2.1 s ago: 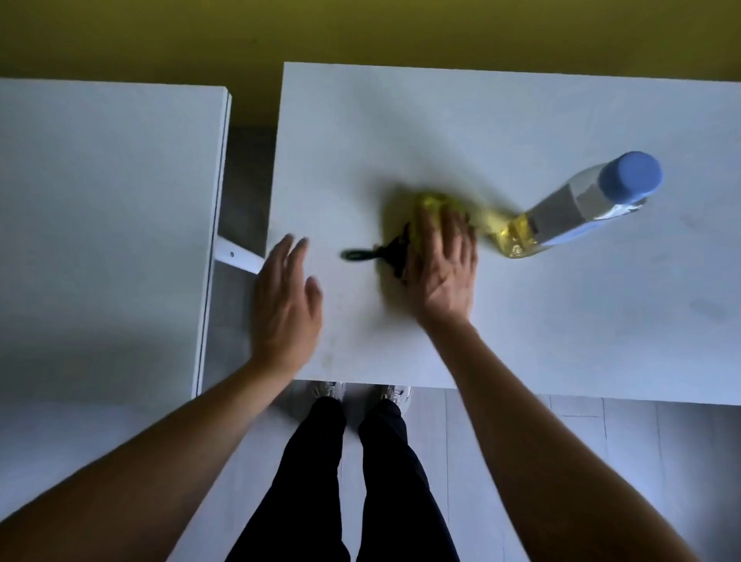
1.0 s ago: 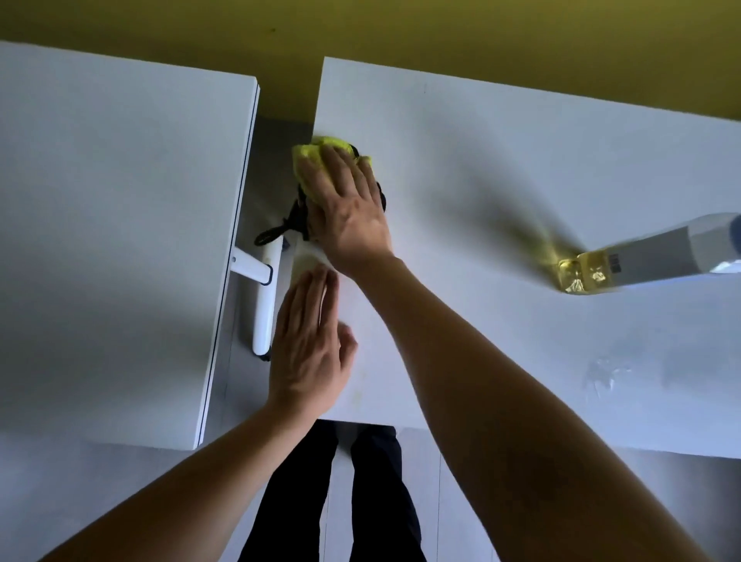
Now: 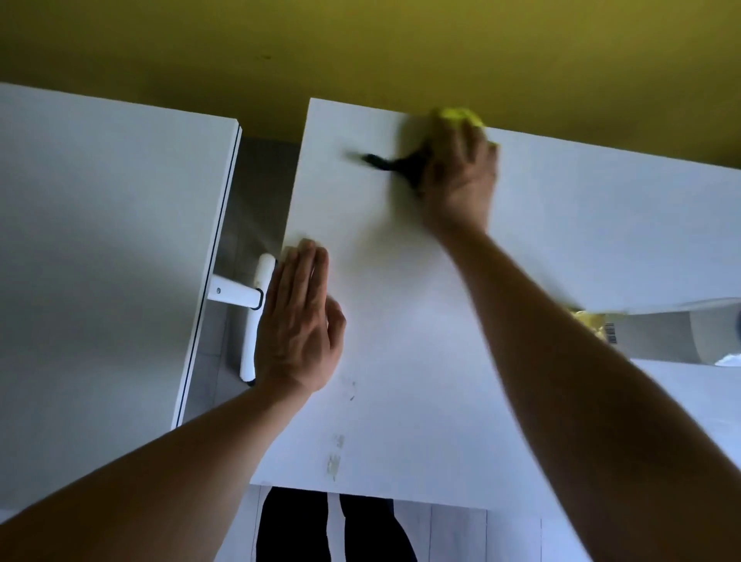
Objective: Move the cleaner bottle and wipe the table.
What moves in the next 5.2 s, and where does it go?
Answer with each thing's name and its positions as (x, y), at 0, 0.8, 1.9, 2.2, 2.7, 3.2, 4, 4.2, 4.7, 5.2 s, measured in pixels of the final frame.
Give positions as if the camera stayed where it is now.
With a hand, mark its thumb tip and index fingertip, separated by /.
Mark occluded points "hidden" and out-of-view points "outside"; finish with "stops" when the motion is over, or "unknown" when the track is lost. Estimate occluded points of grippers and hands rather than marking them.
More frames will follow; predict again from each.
clear bottle with blue cap: (662, 335) (662, 335) (662, 335) (662, 335) (651, 330) (413, 255) stops
yellow and black cleaning cloth: (449, 151) (501, 157) (416, 373) (485, 426) (512, 450) (512, 448) (564, 416) (472, 369) (617, 361) (642, 331)
left hand: (325, 297)/(314, 249) (323, 295)/(313, 248) (320, 292)/(313, 255) (503, 365)/(479, 296) (626, 357)/(595, 305) (429, 293)/(378, 246) (411, 395)/(409, 357) (405, 394)/(395, 352) (414, 394)/(405, 349) (410, 391)/(399, 346)
right hand: (437, 164)/(450, 124) (480, 164)/(505, 129) (394, 394)/(408, 348) (459, 446)/(481, 401) (484, 471)/(505, 423) (483, 467)/(502, 420) (532, 427)/(561, 391) (435, 395)/(447, 345) (586, 372)/(627, 339) (618, 342)/(651, 301)

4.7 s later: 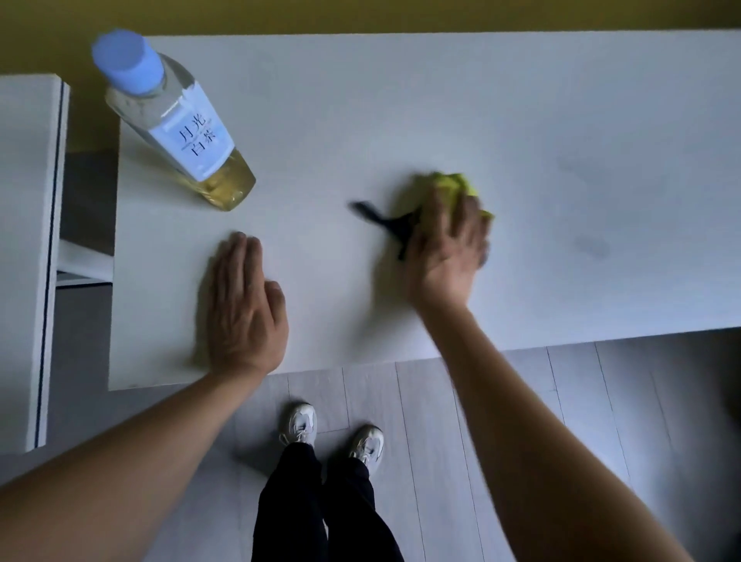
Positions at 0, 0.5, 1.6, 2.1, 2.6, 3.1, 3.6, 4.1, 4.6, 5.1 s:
yellow and black cleaning cloth: (446, 213) (460, 180) (393, 105) (446, 46) (283, 46) (423, 57) (453, 134) (493, 248) (606, 248) (622, 172)
left hand: (262, 281)/(245, 242) (260, 280)/(241, 242) (301, 217)/(291, 174) (301, 216)/(293, 173) (301, 215)/(292, 173) (300, 215)/(292, 175) (304, 215)/(296, 174) (408, 208)/(423, 176) (428, 159)/(435, 123) (415, 148)/(417, 117)
right hand: (425, 232)/(447, 190) (444, 197)/(460, 152) (381, 119)/(392, 79) (418, 54)/(445, 19) (273, 60)/(265, 21) (400, 61)/(416, 33) (435, 152)/(448, 109) (470, 268)/(491, 228) (579, 265)/(610, 229) (597, 183)/(622, 149)

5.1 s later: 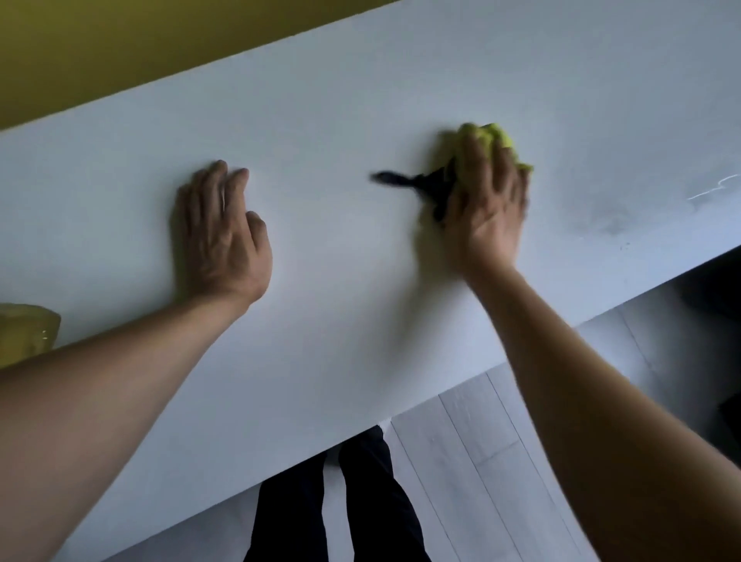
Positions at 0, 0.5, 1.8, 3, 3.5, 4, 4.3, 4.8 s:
yellow and black cleaning cloth: (484, 167) (295, 193) (183, 83) (433, 94) (364, 282) (489, 270) (679, 207) (466, 230)
left hand: (244, 212)/(235, 173) (234, 210)/(214, 175) (233, 204)/(209, 171) (236, 198)/(213, 164) (240, 202)/(227, 170) (380, 224)/(370, 179) (376, 222)/(369, 175) (364, 216)/(354, 178)
right hand: (462, 186)/(477, 139) (285, 221)/(278, 174) (160, 110)/(141, 68) (409, 110)/(424, 68) (351, 311)/(344, 264) (472, 298)/(481, 247) (653, 230)/(681, 183) (452, 258)/(447, 208)

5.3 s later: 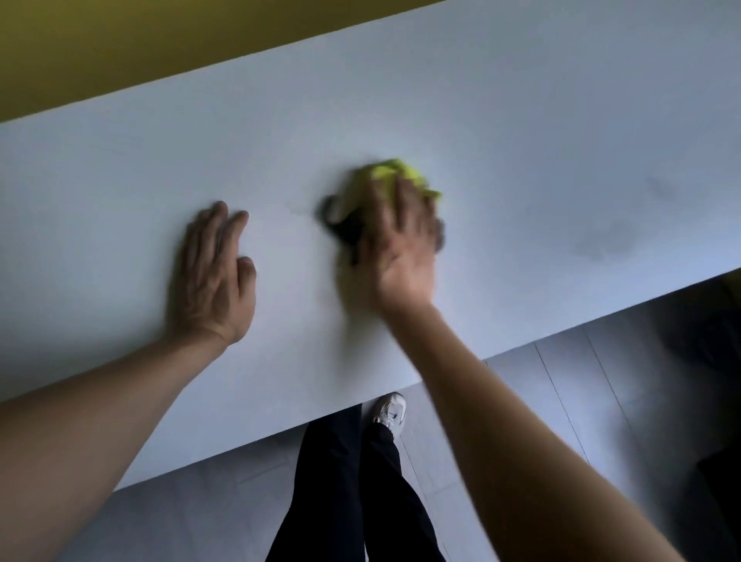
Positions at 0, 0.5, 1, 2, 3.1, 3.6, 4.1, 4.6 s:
yellow and black cleaning cloth: (391, 204) (494, 132) (330, 145) (435, 64) (185, 80) (371, 56) (475, 101) (370, 245)
left hand: (237, 256)/(235, 215) (237, 256)/(235, 214) (237, 255)/(210, 207) (254, 197)/(225, 155) (248, 197)/(222, 161) (250, 195)/(222, 152) (247, 195)/(222, 153) (246, 193)/(231, 155)
right hand: (371, 231)/(384, 183) (472, 150)/(491, 104) (309, 180)/(312, 123) (423, 83)/(435, 37) (164, 100)/(151, 60) (343, 78)/(364, 31) (458, 119)/(473, 75) (357, 280)/(352, 228)

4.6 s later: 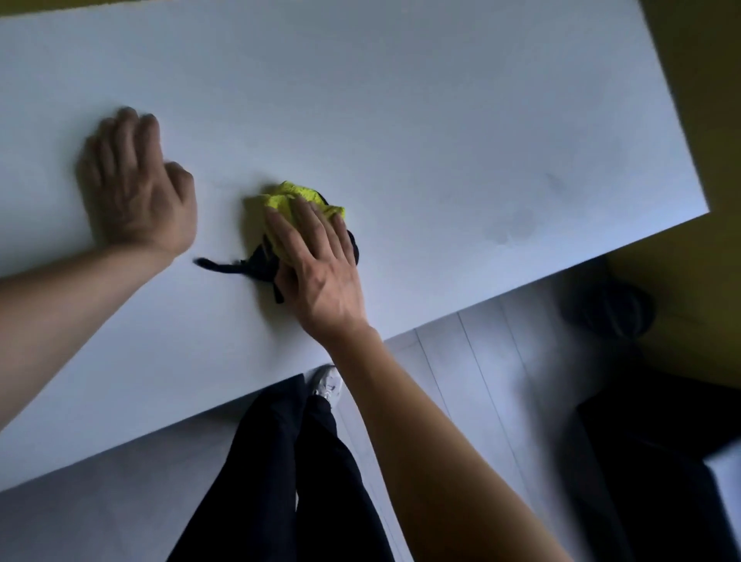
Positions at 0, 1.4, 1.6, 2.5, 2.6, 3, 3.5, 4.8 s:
yellow and black cleaning cloth: (303, 227) (436, 197) (527, 151) (397, 105) (364, 108) (501, 44) (382, 20) (418, 92)
left hand: (165, 166)/(145, 120) (313, 207)/(311, 169) (314, 207)/(312, 168) (315, 207)/(296, 165) (314, 209)/(296, 166) (306, 143)/(281, 99) (304, 130)/(278, 84) (300, 128)/(277, 83)
right hand: (290, 262)/(284, 209) (414, 226)/(424, 174) (507, 166)/(526, 124) (376, 138)/(384, 82) (343, 140)/(338, 87) (484, 57)/(504, 10) (358, 52)/outside (393, 123)/(404, 69)

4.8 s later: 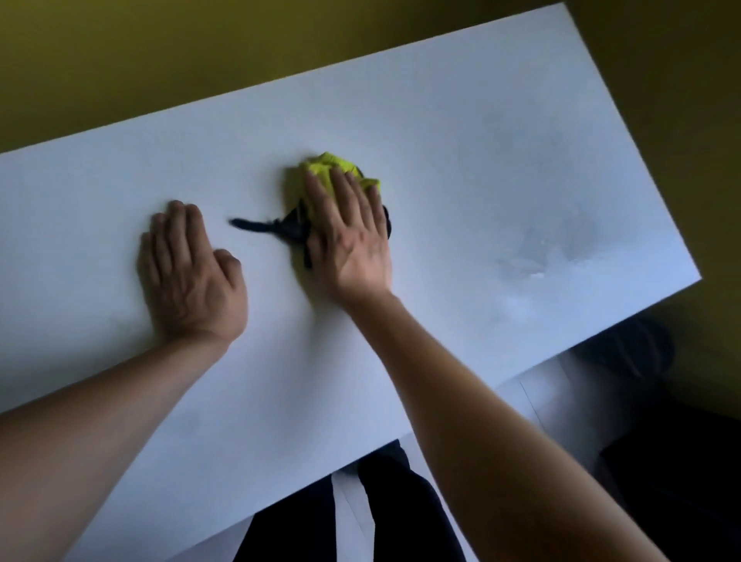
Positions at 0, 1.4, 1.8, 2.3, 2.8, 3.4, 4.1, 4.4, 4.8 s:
yellow and black cleaning cloth: (339, 199) (505, 262) (533, 232) (604, 182) (460, 220) (424, 193) (404, 139) (535, 57) (330, 101)
left hand: (213, 252)/(183, 210) (359, 267)/(357, 229) (362, 267)/(357, 229) (362, 265)/(358, 229) (355, 264)/(341, 223) (358, 264)/(342, 227) (353, 192)/(337, 150) (354, 186)/(336, 146) (346, 194)/(310, 161)
right hand: (316, 233)/(321, 178) (485, 293)/(492, 240) (505, 263)/(526, 210) (579, 201)/(604, 155) (443, 250)/(447, 197) (406, 226)/(401, 176) (386, 171)/(379, 122) (519, 66)/(534, 26) (315, 135)/(297, 92)

